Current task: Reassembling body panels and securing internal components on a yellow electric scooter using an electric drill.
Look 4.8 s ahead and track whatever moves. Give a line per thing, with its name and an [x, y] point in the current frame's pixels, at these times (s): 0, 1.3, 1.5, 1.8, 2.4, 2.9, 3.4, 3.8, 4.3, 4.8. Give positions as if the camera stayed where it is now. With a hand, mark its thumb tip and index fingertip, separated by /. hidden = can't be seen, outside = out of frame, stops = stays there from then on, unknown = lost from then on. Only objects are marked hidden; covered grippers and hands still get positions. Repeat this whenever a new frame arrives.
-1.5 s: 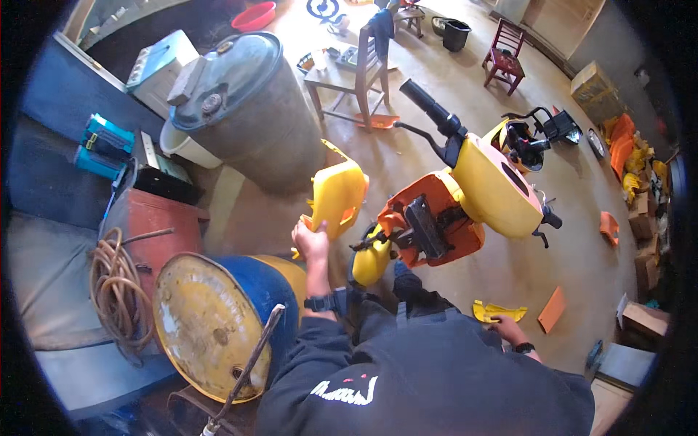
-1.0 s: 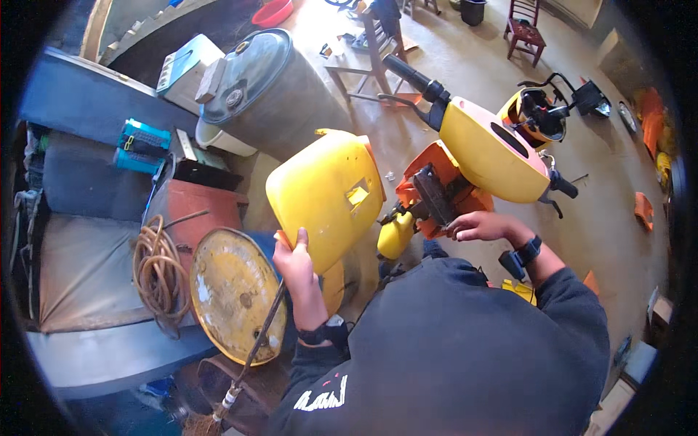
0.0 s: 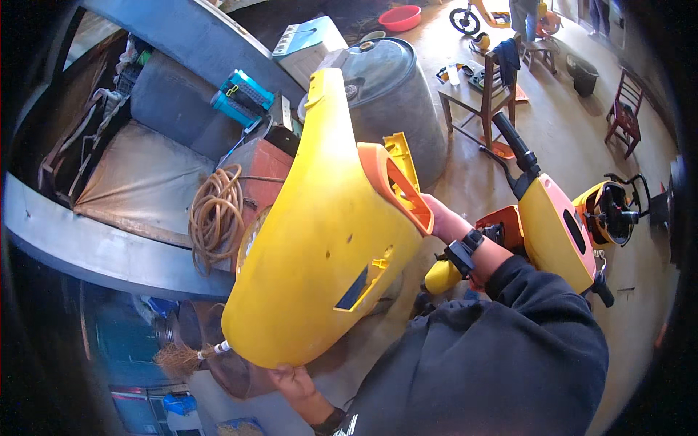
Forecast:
yellow front fairing panel with orange insert: [322, 245] [302, 368] [290, 379] [290, 403] [400, 394] [441, 355] [447, 334] [448, 306] [443, 304] [439, 298]
left hand: [279, 363]/[270, 344] [189, 359]/[210, 355] [183, 378]/[205, 371] [212, 411]/[240, 386] [368, 409]/[361, 372] [431, 359]/[412, 349] [434, 331]/[423, 325] [440, 295]/[436, 289] [448, 284]/[438, 279] [443, 278]/[433, 272]
right hand: [405, 191]/[395, 197] [385, 294]/[369, 289] [399, 327]/[393, 318] [465, 359]/[469, 352] [488, 372]/[490, 363] [498, 365]/[498, 360] [502, 365]/[503, 360] [500, 375]/[502, 369] [488, 382]/[491, 378] [474, 311]/[469, 314]

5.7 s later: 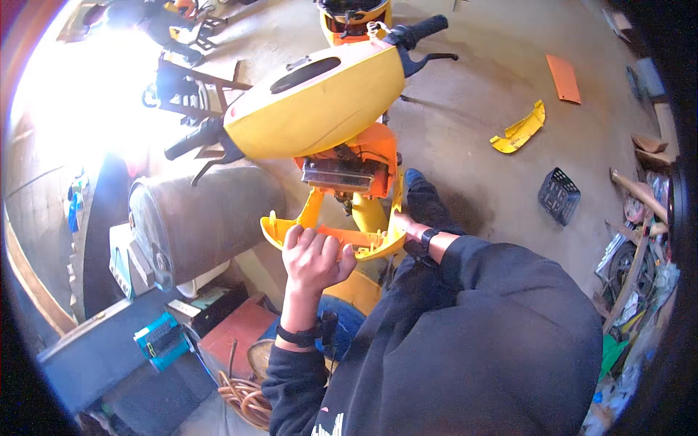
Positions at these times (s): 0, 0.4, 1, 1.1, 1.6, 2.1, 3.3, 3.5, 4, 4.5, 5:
yellow front fairing panel with orange insert: [340, 238] [355, 222] [339, 211] [332, 211] [336, 208] [362, 187] [342, 182] [342, 182] [350, 200] [341, 219] [343, 237]
left hand: [345, 244]/[333, 250] [358, 216]/[345, 225] [350, 218]/[327, 200] [340, 219]/[315, 199] [346, 220]/[323, 199] [356, 187]/[335, 164] [334, 214]/[341, 215] [335, 207]/[343, 207] [326, 198]/[343, 198] [346, 217]/[337, 225] [348, 246]/[344, 240]
right hand: [388, 211]/[381, 220] [393, 198]/[384, 205] [385, 184]/[374, 192] [382, 187]/[371, 194] [381, 194]/[363, 203] [388, 173]/[375, 179] [379, 160]/[379, 146] [387, 161]/[388, 140] [391, 191]/[381, 184] [390, 230]/[379, 227] [391, 247]/[383, 243]

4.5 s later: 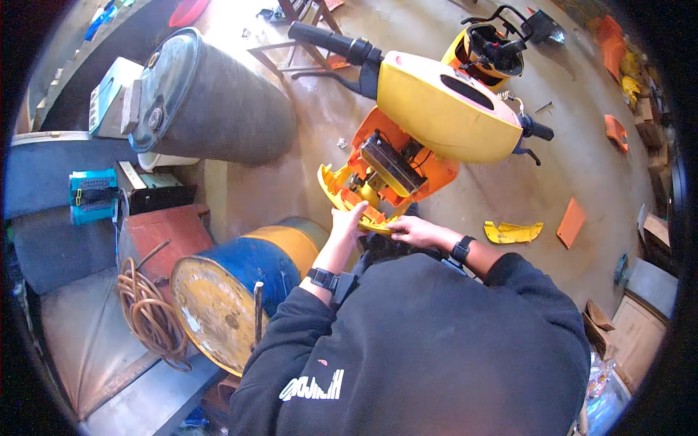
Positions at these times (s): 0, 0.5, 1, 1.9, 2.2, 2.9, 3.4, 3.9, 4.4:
yellow front fairing panel with orange insert: [358, 201] [346, 215] [347, 207] [347, 212] [346, 212] [336, 224] [339, 225] stops
black rectangular headlight unit: [392, 165] [392, 165] [392, 165] [387, 159] [370, 176] [362, 233] [375, 222] [396, 209] [410, 201]
left hand: [365, 202]/[346, 201] [344, 225]/[341, 217] [345, 216]/[345, 211] [340, 220]/[340, 212] [340, 221]/[340, 212] [332, 240]/[335, 234] [329, 239]/[332, 233] [328, 238]/[332, 232] [329, 230]/[323, 221]
right hand: [393, 238]/[384, 228] [383, 251]/[376, 243] [404, 232]/[397, 220] [396, 183]/[411, 163] [390, 201]/[401, 174] [374, 249]/[385, 233] [386, 235]/[391, 222] [414, 203]/[399, 211] [421, 206]/[415, 198]

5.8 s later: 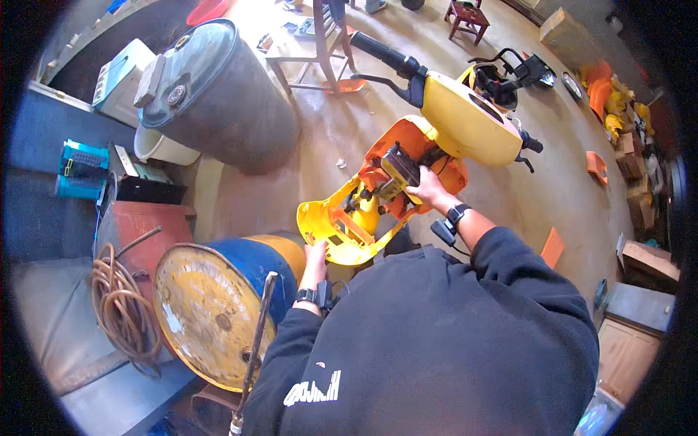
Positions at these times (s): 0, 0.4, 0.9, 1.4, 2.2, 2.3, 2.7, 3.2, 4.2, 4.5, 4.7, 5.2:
yellow front fairing panel with orange insert: [340, 229] [342, 227] [342, 227] [345, 226] [346, 230] [345, 231] [346, 232] [344, 231] [358, 209] [370, 208] [373, 208] [377, 210]
left hand: [325, 240]/[323, 232] [327, 239]/[324, 232] [326, 238]/[322, 231] [329, 236]/[328, 231] [334, 239]/[328, 232] [334, 240]/[328, 233] [334, 241]/[328, 233] [334, 240]/[328, 233] [355, 207]/[348, 200] [369, 195]/[362, 197] [372, 188]/[370, 192] [374, 182]/[362, 187]
right hand: [407, 188]/[419, 171] [407, 185]/[418, 169] [410, 188]/[421, 167] [400, 145]/[405, 147] [402, 144]/[408, 144] [401, 144]/[408, 145] [405, 139]/[408, 143] [402, 152]/[405, 149] [453, 218]/[451, 215] [472, 240]/[470, 239] [477, 261]/[476, 260] [474, 300]/[471, 302]

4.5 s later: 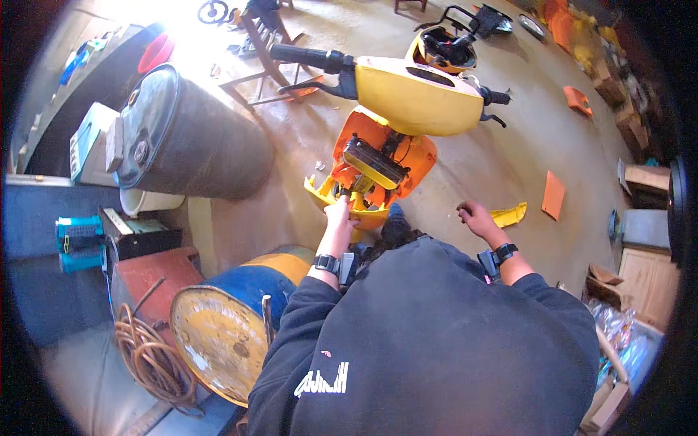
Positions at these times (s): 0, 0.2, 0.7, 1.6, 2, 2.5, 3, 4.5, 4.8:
yellow front fairing panel with orange insert: [351, 207] [353, 207] [357, 206] [365, 209] [367, 210] [371, 207] [371, 215] stops
left hand: [346, 195]/[341, 198] [347, 188]/[347, 191] [348, 180]/[340, 188] [366, 180]/[344, 185] [354, 183]/[348, 186] [346, 178]/[345, 182] [319, 197]/[320, 206] [486, 176]/[484, 178] [499, 153]/[492, 147]
right hand: [461, 212]/[459, 211] [473, 230]/[472, 229] [482, 269]/[479, 272] [478, 319]/[477, 320] [494, 288]/[491, 286] [502, 286]/[498, 286] [520, 252]/[517, 258] [566, 133]/[561, 129] [568, 123]/[564, 122]

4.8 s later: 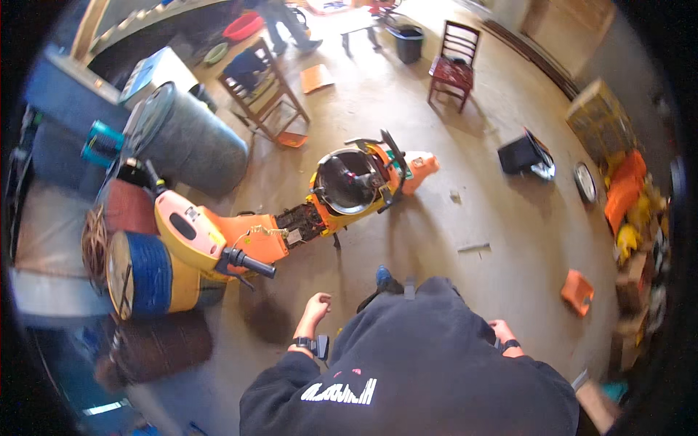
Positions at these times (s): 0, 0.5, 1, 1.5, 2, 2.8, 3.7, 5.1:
left hand: [327, 306]/[330, 296] [359, 420]/[352, 416] [440, 408]/[443, 405] [383, 408]/[382, 403] [384, 433]/[389, 432] [318, 406]/[320, 405] [335, 403]/[335, 403] [405, 434]/outside
right hand: [485, 327]/[487, 322] [473, 233]/[469, 232] [430, 269]/[421, 269] [459, 282]/[451, 279] [478, 293]/[472, 290] [461, 301]/[455, 296] [460, 297]/[456, 292] [449, 293]/[445, 289]

